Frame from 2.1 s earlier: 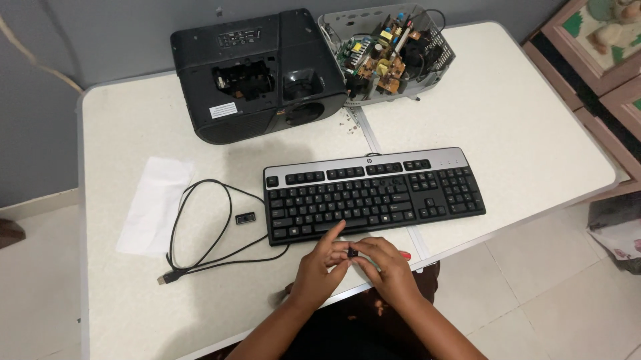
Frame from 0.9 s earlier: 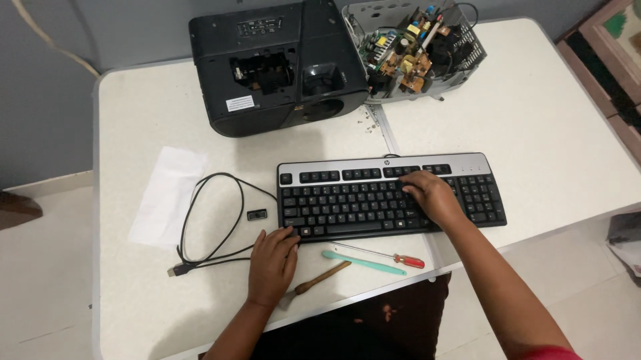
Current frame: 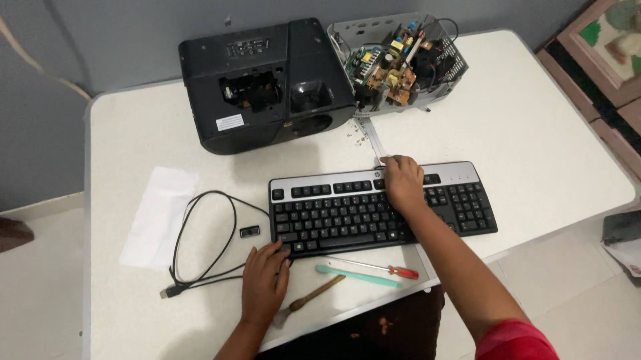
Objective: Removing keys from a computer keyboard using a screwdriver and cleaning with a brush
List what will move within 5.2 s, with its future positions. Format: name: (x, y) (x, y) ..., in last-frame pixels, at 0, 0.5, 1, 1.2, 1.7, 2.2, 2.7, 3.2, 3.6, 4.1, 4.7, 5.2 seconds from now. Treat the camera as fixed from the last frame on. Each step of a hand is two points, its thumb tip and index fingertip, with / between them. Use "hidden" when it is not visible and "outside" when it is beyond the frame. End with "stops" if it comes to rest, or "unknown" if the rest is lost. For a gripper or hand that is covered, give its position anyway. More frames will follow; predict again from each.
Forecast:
wide black keycap: (249, 231) (249, 231) (249, 231) (249, 231) (257, 228) (356, 265) (322, 246) (333, 251) (345, 261) (343, 257) (337, 256) (342, 260)
teal toothbrush: (359, 276) (359, 276) (359, 276) (359, 276) (359, 276) (359, 276) (362, 276) (389, 257) (383, 259) (377, 272) (388, 273) (378, 280)
left hand: (285, 263)/(289, 252) (285, 263)/(288, 252) (280, 261)/(284, 246) (253, 249)/(253, 231) (258, 238)/(256, 222) (349, 267)/(356, 257) (319, 254)/(315, 231) (328, 258)/(327, 233) (338, 264)/(343, 240) (339, 264)/(343, 242) (345, 268)/(340, 240) (343, 268)/(336, 240)
right hand: (389, 173)/(384, 158) (386, 172)/(385, 160) (397, 163)/(398, 152) (421, 192)/(424, 177) (415, 262)/(413, 244) (368, 292)/(376, 254) (377, 289)/(373, 273) (404, 280)/(399, 271) (405, 277)/(393, 261) (405, 291)/(388, 273) (408, 291)/(397, 271) (394, 301)/(385, 277)

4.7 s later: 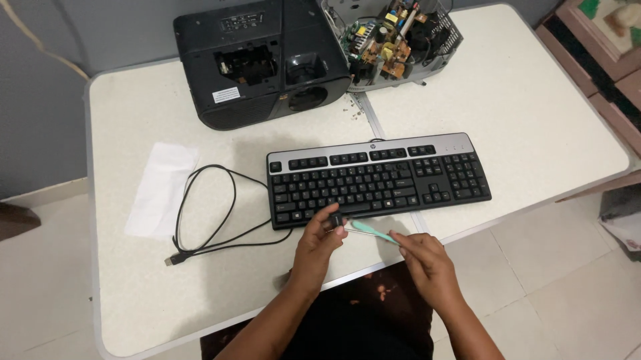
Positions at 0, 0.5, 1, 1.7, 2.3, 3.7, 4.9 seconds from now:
wide black keycap: (335, 220) (339, 223) (351, 233) (333, 223) (342, 237) (364, 236) (412, 157)
teal toothbrush: (384, 236) (374, 243) (386, 234) (364, 242) hidden (354, 247) (354, 247)
left hand: (342, 230)/(337, 206) (340, 229)/(333, 205) (353, 247)/(339, 204) (336, 229)/(332, 216) (356, 243)/(349, 233) (362, 245)/(357, 221) (294, 241)/(287, 222)
right hand: (404, 252)/(392, 233) (390, 262)/(381, 239) (401, 254)/(395, 231) (389, 259)/(372, 241) (355, 255)/(357, 233) (367, 244)/(367, 232) (418, 162)/(419, 154)

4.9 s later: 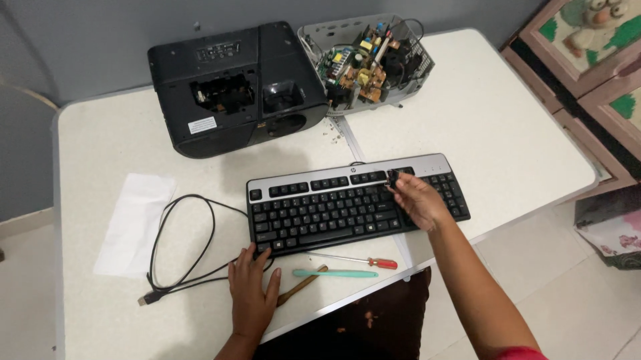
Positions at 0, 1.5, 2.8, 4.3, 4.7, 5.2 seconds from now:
right hand: (398, 183)/(399, 175) (390, 191)/(388, 177) (385, 166)/(379, 158) (372, 156)/(375, 148) (351, 158)/(359, 139) (354, 154)/(361, 143)

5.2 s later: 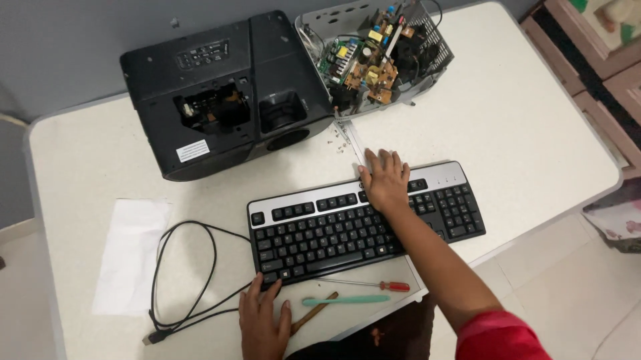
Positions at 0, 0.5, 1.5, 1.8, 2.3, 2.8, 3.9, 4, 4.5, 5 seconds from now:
wide black keycap: hidden (397, 203) (395, 202) (398, 199) (401, 201) (404, 202) (385, 298) (383, 296) (377, 286) (373, 275)
left hand: (286, 303)/(278, 281) (285, 302)/(278, 281) (284, 303)/(278, 281) (283, 302)/(277, 280) (284, 302)/(277, 280) (284, 302)/(278, 280) (370, 305)/(376, 307) (369, 306)/(373, 307) (368, 300)/(367, 291) (373, 283)/(372, 273)
right hand: (361, 166)/(368, 149) (394, 213)/(389, 200) (394, 210)/(388, 199) (393, 206)/(393, 196) (383, 205)/(389, 205) (402, 211)/(399, 195) (392, 299)/(396, 304) (391, 298)/(392, 302) (384, 298)/(387, 282) (373, 282)/(374, 270)

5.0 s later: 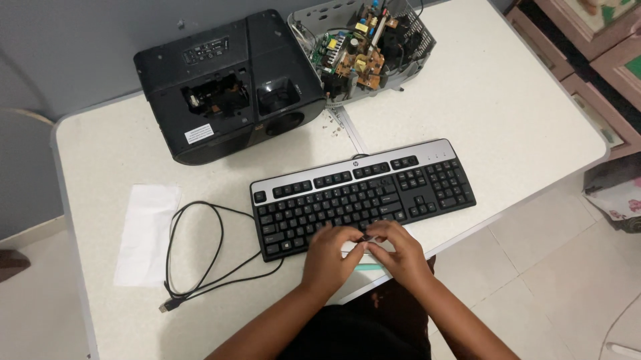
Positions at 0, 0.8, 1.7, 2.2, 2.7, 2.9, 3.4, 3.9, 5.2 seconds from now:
wide black keycap: (366, 238) (394, 189) (390, 180) hidden hidden hidden (390, 180) stops
left hand: (366, 245)/(364, 237) (280, 238)/(278, 217) (273, 255)/(261, 234) stops
right hand: (365, 244)/(366, 233) (393, 196)/(391, 184) (388, 186)/(382, 177) (383, 161)/(373, 144) (375, 155)/(377, 151) (385, 150)/(385, 142) (391, 186)/(382, 176) (390, 186)/(382, 176) (398, 180)/(389, 169)

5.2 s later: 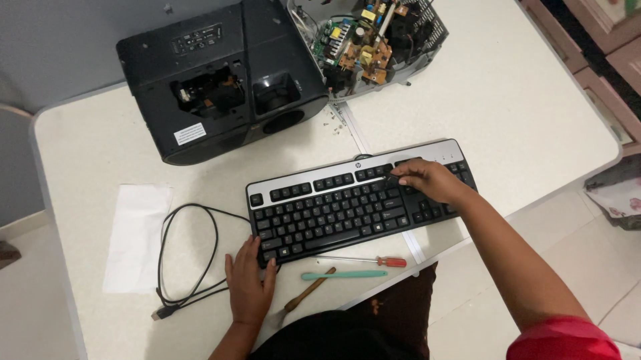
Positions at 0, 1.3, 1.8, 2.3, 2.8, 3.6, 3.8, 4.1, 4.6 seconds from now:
wide black keycap: (393, 180) (391, 183) (391, 184) (400, 184) (393, 185) (387, 193) (392, 190) (390, 197) (393, 200)
right hand: (402, 182)/(393, 171) (394, 190)/(384, 181) (395, 190)/(385, 180) (405, 193)/(397, 170) (397, 193)/(388, 177) (391, 198)/(384, 182) (398, 198)/(390, 174) (403, 195)/(382, 179) (401, 206)/(380, 184)

